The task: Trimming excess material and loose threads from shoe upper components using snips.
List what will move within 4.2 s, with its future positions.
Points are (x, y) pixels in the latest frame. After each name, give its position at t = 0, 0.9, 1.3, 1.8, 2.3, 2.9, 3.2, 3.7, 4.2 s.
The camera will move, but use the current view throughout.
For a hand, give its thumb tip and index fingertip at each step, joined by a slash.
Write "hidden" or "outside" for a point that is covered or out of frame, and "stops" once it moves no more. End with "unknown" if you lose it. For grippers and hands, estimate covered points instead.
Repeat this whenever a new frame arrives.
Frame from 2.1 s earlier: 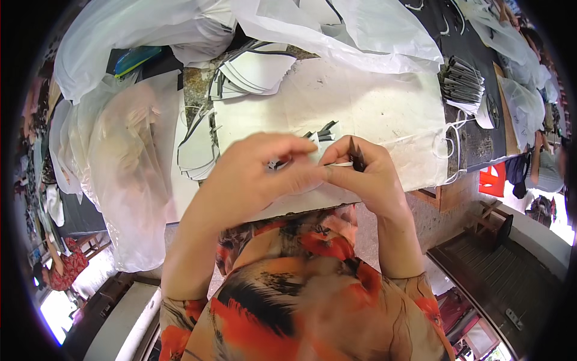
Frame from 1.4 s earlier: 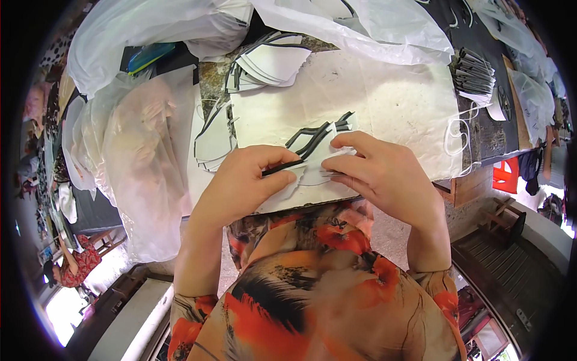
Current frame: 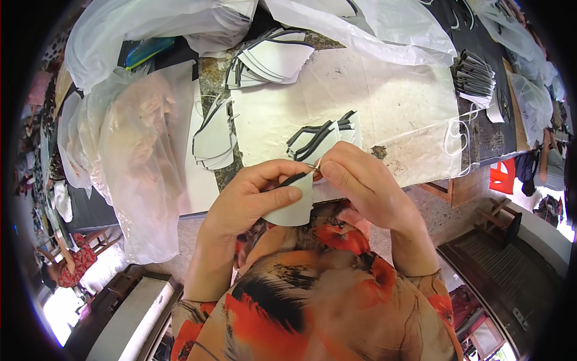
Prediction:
dark metal thread snips: (317, 170) (318, 171) (370, 152) (364, 148) (374, 129) (354, 163) (359, 171) (339, 161) (331, 149)
gray shoe piece with black trim: (292, 202) (290, 203) (308, 185) (303, 184) (214, 138) stops
gray shoe piece with black trim: (325, 147) (325, 147) (325, 147) (325, 147) (325, 147) (325, 147) (325, 147) (325, 147) (309, 166)
left hand: (298, 195)/(307, 172) (298, 195)/(309, 167) (281, 152)/(301, 149) (280, 179)/(280, 182) (252, 159)/(248, 144) (323, 157)/(324, 157) (311, 180)/(307, 175) (303, 180)/(291, 162) (304, 179)/(296, 170)
right hand: (326, 168)/(322, 170) (328, 165)/(319, 171) (336, 160)/(339, 163) (335, 153)/(334, 159) (358, 131)/(341, 132) (332, 166)/(326, 132) (331, 177)/(334, 167) (322, 171)/(324, 166) (321, 152)/(328, 149)

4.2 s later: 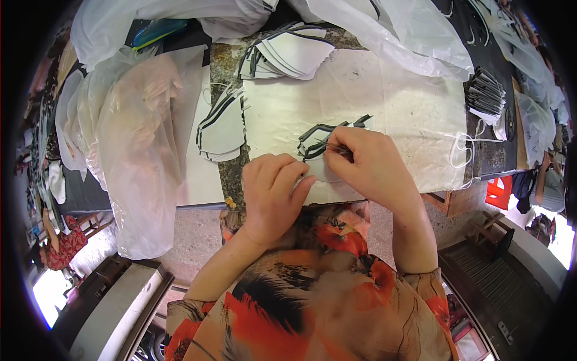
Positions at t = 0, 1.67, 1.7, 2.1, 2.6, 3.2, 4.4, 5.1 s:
dark metal thread snips: (341, 151) (354, 135) (355, 135) (355, 128) (357, 124) (363, 117) (370, 119) (379, 134)
gray shoe piece with black trim: (323, 167) (331, 160) (332, 160) (338, 158) (345, 155) (350, 153) (348, 160) (339, 166)
left hand: (309, 179)/(303, 168) (307, 177)/(318, 155) (307, 177)/(318, 155) (309, 176)/(327, 149) (309, 175)/(332, 144) (308, 174)/(335, 139) (307, 175)/(332, 138) (306, 175)/(320, 149)
right hand: (331, 153)/(338, 150) (344, 137)/(348, 136) (344, 137)/(347, 136) (346, 132)/(352, 126) (346, 127)/(353, 123) (355, 123)/(361, 122) (357, 123)/(359, 116) (353, 152)/(355, 138)

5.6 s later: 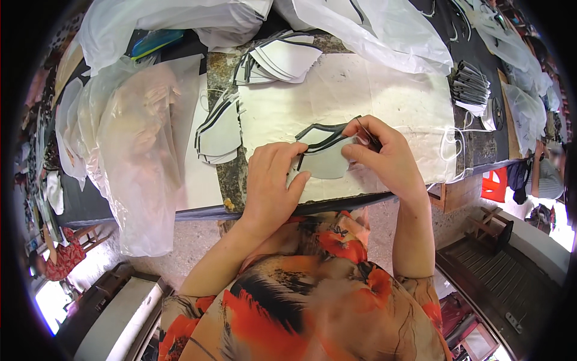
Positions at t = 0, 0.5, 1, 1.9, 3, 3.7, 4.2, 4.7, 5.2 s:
dark metal thread snips: (369, 136) (367, 143) (391, 128) (365, 149) (356, 149) (352, 152) (349, 152) (347, 152) (348, 157)
gray shoe piece with black trim: (325, 160) (324, 173) (339, 156) (332, 170) (330, 167) (327, 168) stops
left hand: (303, 175)/(303, 148) (316, 152)/(312, 132) (314, 161)/(314, 147) (325, 167)/(324, 158) (321, 154)/(317, 144) (318, 156)/(316, 146) (316, 153)/(313, 148) (312, 157)/(308, 152) (311, 151)/(308, 146)
right hand: (348, 149)/(349, 138) (346, 156)/(343, 150) (360, 137)/(364, 128) (344, 154)/(342, 147) (337, 155)/(337, 154) (336, 156)/(337, 151) (335, 156)/(336, 149) (333, 159)/(335, 149) (335, 162)/(333, 150)

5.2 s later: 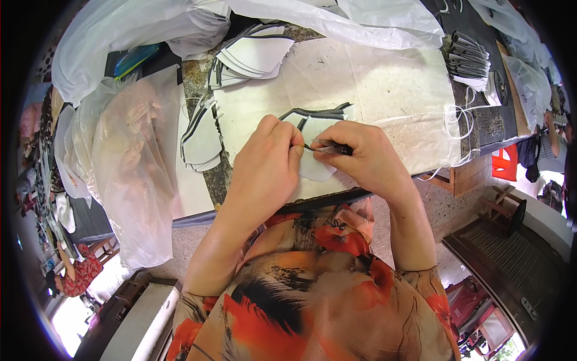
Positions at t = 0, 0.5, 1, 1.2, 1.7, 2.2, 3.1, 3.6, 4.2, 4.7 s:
dark metal thread snips: (336, 149) (339, 148) (355, 142) (352, 146) (350, 142) (368, 131) (329, 160) (319, 154) (347, 142) (343, 140)
gray shoe piece with black trim: (313, 166) (314, 171) (319, 176) (316, 182) (312, 180) (302, 171) (286, 197) (290, 195) (295, 190) (295, 187)
left hand: (295, 147)/(292, 143) (304, 159)/(298, 154) (309, 157)/(305, 163) (308, 163)/(307, 169) (312, 146)/(311, 171) (301, 142)/(310, 154) (299, 189)/(313, 163) (304, 183)/(318, 156) (309, 185)/(305, 142) (305, 180)/(298, 161)
right hand: (323, 156)/(320, 143) (325, 156)/(321, 145) (335, 151)/(336, 154) (331, 158)/(334, 160) (328, 154)/(330, 159) (348, 133)/(337, 131) (330, 167)/(319, 154) (329, 146)/(322, 157) (316, 157)/(325, 157) (315, 149)/(323, 151)

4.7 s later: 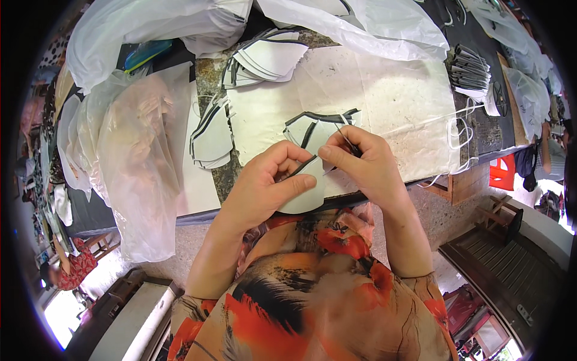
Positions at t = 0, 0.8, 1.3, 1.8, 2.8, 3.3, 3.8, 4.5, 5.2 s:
dark metal thread snips: (351, 144) (361, 145) (350, 149) (368, 131) (363, 126) (329, 170) (319, 182) (347, 154) (324, 140)
gray shoe piece with black trim: (304, 188) (316, 180) (310, 175) (213, 136) stops
gray shoe piece with black trim: (318, 139) (318, 139) (318, 139) (318, 139) (319, 148) (320, 146) (320, 146) (320, 146) (315, 158)
long white cord: (460, 131) (457, 133) (458, 132) (457, 131) (460, 132) (459, 125) (457, 124) (453, 122) (452, 121)
left hand: (313, 181)/(306, 163) (300, 171)/(303, 182) (294, 171)/(290, 173) (208, 132)/(193, 115) (312, 162)/(301, 115) (302, 141)/(305, 121) (320, 155)/(321, 153) (302, 164)/(299, 159) (303, 174)/(308, 156)
right hand: (323, 152)/(330, 155) (330, 156)/(335, 155) (323, 157)/(327, 159) (343, 134)/(343, 129) (345, 132)/(350, 136) (335, 172)/(328, 160) (331, 186)/(319, 172) (327, 158)/(330, 151) (318, 143)/(321, 141)

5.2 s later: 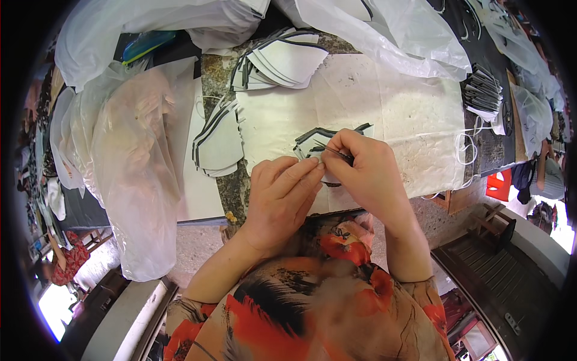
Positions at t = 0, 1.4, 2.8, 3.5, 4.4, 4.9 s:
dark metal thread snips: (336, 153) (353, 151) (364, 132) (369, 127) (378, 142) (391, 147)
gray shoe piece with black trim: (326, 171) (331, 167) (340, 164) (347, 162) (337, 164) (336, 184)
left hand: (313, 186)/(319, 168) (313, 181)/(319, 156) (311, 181)/(332, 152) (316, 177)/(349, 141) (329, 178)/(328, 141) (340, 165)/(332, 160)
right hand: (330, 156)/(333, 153) (340, 148)/(350, 148) (355, 136)/(360, 136) (360, 130)/(364, 130) (359, 150)/(359, 143) (374, 158)/(367, 150)

